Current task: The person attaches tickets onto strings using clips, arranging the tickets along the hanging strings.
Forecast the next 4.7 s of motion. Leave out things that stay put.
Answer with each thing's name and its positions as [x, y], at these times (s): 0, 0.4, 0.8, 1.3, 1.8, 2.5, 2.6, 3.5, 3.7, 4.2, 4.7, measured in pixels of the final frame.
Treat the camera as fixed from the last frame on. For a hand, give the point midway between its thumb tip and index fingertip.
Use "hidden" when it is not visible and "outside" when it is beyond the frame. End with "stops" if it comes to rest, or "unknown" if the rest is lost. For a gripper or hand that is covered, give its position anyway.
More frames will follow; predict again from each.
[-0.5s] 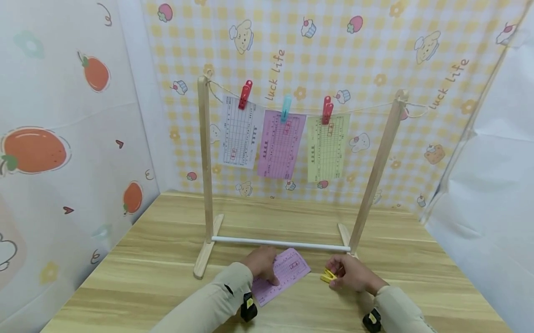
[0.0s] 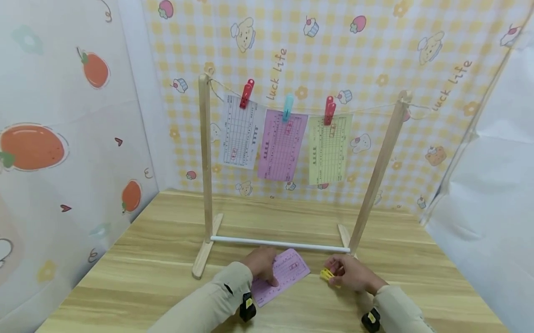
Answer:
pink paper ticket: [281, 276] [280, 276] [282, 275] [286, 267] [291, 252] [301, 237] [302, 234] [317, 216] [320, 212] [329, 200] [336, 188]
yellow clothespin: [327, 275] [331, 261] [338, 257] [342, 252] [345, 248] [351, 243] [352, 242] [355, 235] [357, 231] [359, 222] [360, 214]
left hand: [272, 279] [271, 277] [274, 267] [280, 260] [287, 248] [295, 232] [297, 231] [311, 212] [313, 208] [320, 196] [326, 183]
right hand: [325, 278] [328, 264] [336, 263] [340, 259] [341, 252] [347, 243] [347, 242] [351, 233] [353, 229] [355, 218] [357, 207]

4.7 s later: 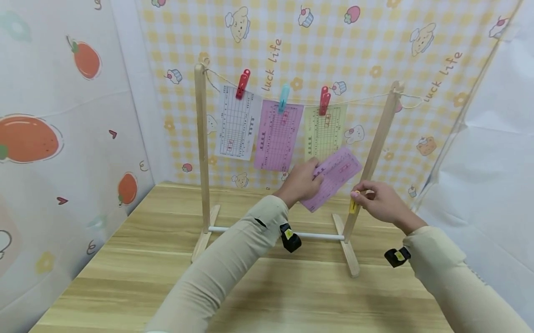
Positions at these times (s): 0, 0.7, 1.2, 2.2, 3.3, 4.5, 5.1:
pink paper ticket: [330, 179] [340, 164] [347, 158] [353, 148] [362, 139] [364, 134] [365, 134]
yellow clothespin: [354, 203] [357, 187] [363, 172] [372, 137] [382, 88] [375, 97] [375, 95]
left hand: [321, 174] [330, 162] [336, 156] [343, 146] [349, 138] [353, 134] [352, 134]
right hand: [350, 197] [355, 180] [361, 164] [375, 124] [398, 72] [386, 81] [381, 83]

